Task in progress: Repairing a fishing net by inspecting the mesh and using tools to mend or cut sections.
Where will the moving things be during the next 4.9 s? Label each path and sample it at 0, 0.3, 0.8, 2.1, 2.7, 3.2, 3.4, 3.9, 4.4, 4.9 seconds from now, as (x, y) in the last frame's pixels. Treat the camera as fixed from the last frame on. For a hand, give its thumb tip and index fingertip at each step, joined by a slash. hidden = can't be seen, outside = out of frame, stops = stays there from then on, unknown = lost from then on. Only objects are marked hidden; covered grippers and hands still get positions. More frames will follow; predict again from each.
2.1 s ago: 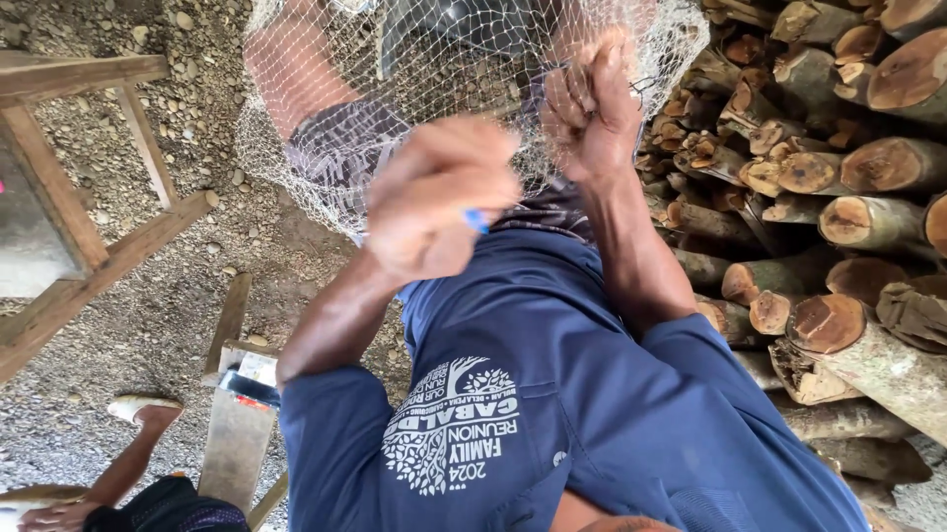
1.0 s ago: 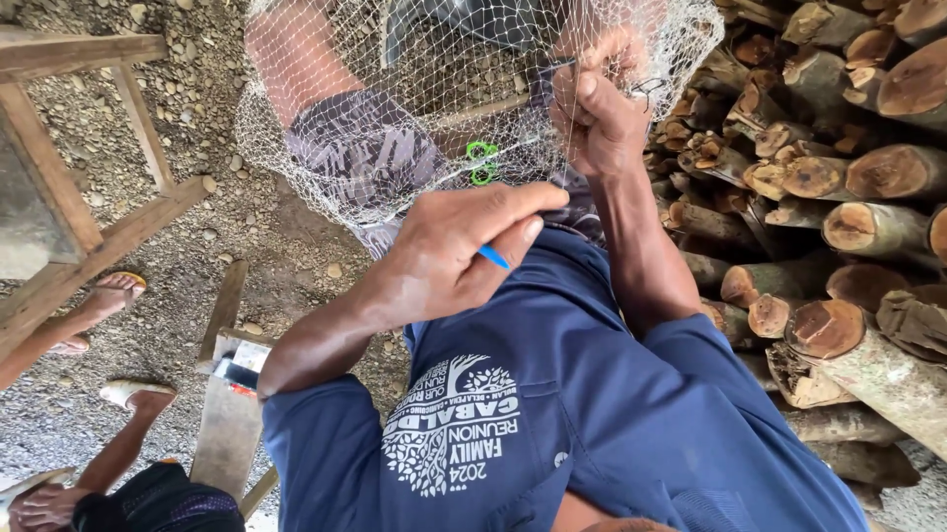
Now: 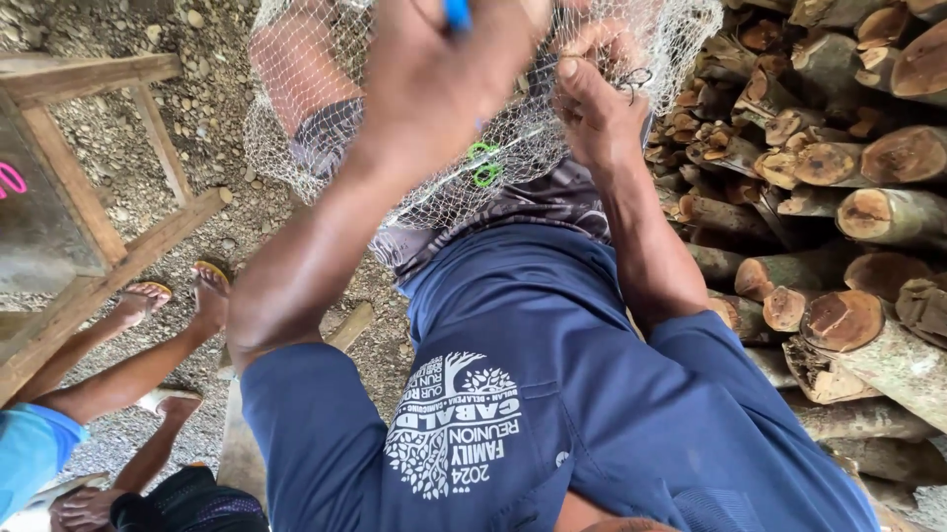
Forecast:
white fishing net: (518, 111) (469, 98) (395, 96) (398, 91) (423, 88) (513, 101) (505, 85) (476, 85) (483, 64) (494, 102)
blue netting needle: (456, 15) (573, 232) (547, 50) (508, 35) (564, 45) (461, 115) (453, 142) (459, 218) (400, 161) (368, 49)
left hand: (524, 43)/(493, 74) (613, 219)/(615, 182) (547, 60)/(544, 42) (555, 37)/(554, 28) (614, 49)/(616, 47) (495, 87)/(494, 39) (488, 130)/(493, 110) (500, 190)/(518, 194) (493, 151)/(520, 147) (468, 15)/(493, 29)
right hand: (590, 78)/(592, 103) (582, 77)/(578, 96) (635, 37)/(607, 65) (628, 39)/(600, 108) (592, 53)/(560, 35) (578, 61)/(558, 66) (576, 60)/(566, 63) (575, 62)/(575, 76) (571, 66)/(568, 83) (580, 54)/(569, 67)

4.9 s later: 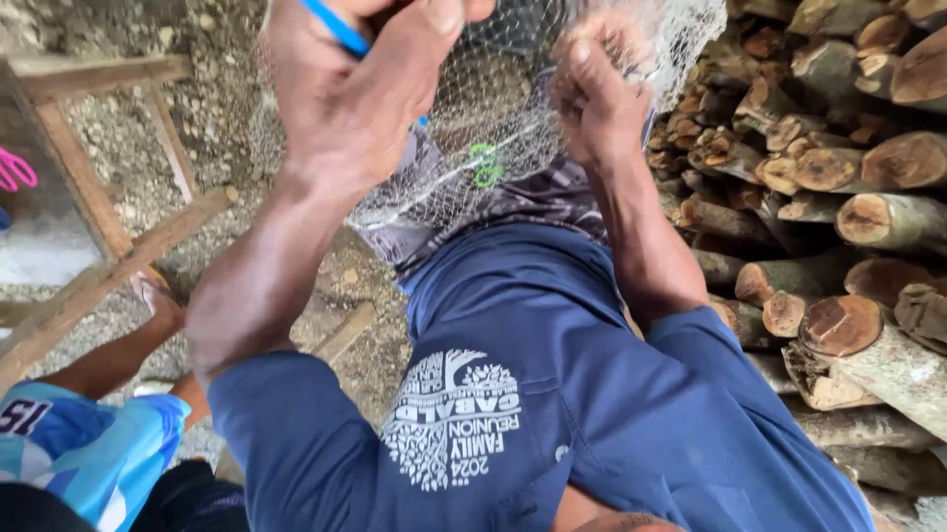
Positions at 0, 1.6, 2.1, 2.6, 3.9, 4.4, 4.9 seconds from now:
white fishing net: (491, 103) hidden (452, 92) (441, 84) (497, 116) (493, 109) (505, 114)
blue netting needle: (352, 41) (619, 378) stops
green-handled scissors: (482, 164) hidden hidden (476, 215) (503, 39) (489, 30) (501, 43)
left hand: (451, 10)/(480, 26) (502, 176)/(510, 168) (492, 155)/(491, 159) (468, 223)/(463, 202) (494, 65)/(492, 6) (478, 54)/(475, 6) (492, 73)/(491, 7)

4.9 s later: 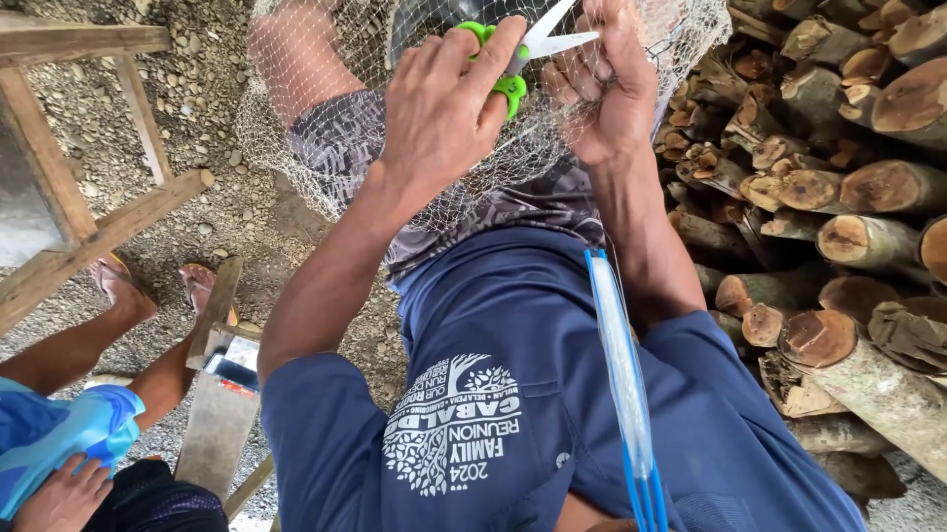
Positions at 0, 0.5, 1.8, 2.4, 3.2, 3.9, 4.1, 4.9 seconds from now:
white fishing net: (521, 126) (510, 133) (514, 146) (512, 144) (512, 136) (499, 105) (490, 98) (480, 83)
green-handled scissors: (518, 53) (519, 62) (513, 71) (515, 71) (495, 68) (444, 103) (418, 105) (389, 112)
left hand: (504, 82)/(514, 18) (503, 83)/(514, 27) (499, 97)/(500, 40) (491, 89)/(506, 38) (482, 91)/(489, 30) (473, 124)/(453, 65) (447, 125)/(421, 69) (412, 132)/(384, 83)
right hand: (615, 19)/(585, 18) (607, 40)/(592, 45) (596, 54)/(575, 52) (596, 58)/(581, 87) (595, 55)/(574, 59) (645, 23)/(624, 46) (631, 24)/(615, 46) outside/(623, 5)

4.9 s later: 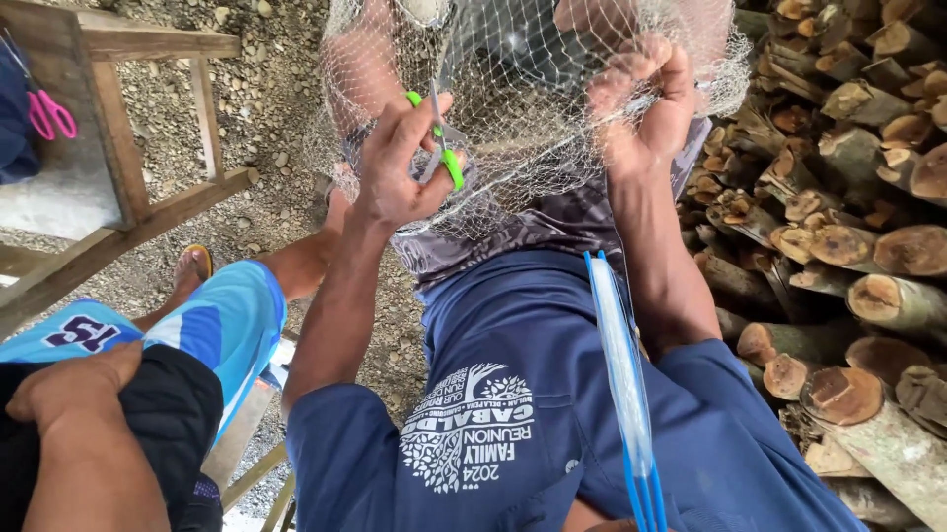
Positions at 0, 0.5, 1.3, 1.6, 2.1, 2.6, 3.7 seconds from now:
white fishing net: (525, 111) (520, 97) (510, 98) (509, 103) (505, 114) (506, 125) (486, 105)
green-handled scissors: (438, 130) (396, 122) (381, 121) (367, 120) (303, 95) (324, 88) (247, 167)
left hand: (456, 150)/(438, 103) (419, 137)/(398, 95) (402, 136)/(378, 93) (383, 133)/(366, 92) (326, 107)/(300, 67) (344, 103)/(317, 62) (255, 188)/(261, 144)
right hand: (674, 45)/(668, 52) (711, 15)/(663, 9) (677, 84)/(662, 85) (671, 84)/(660, 91) (678, 84)/(674, 83) (652, 109)/(646, 112) (491, 143)/(481, 143)

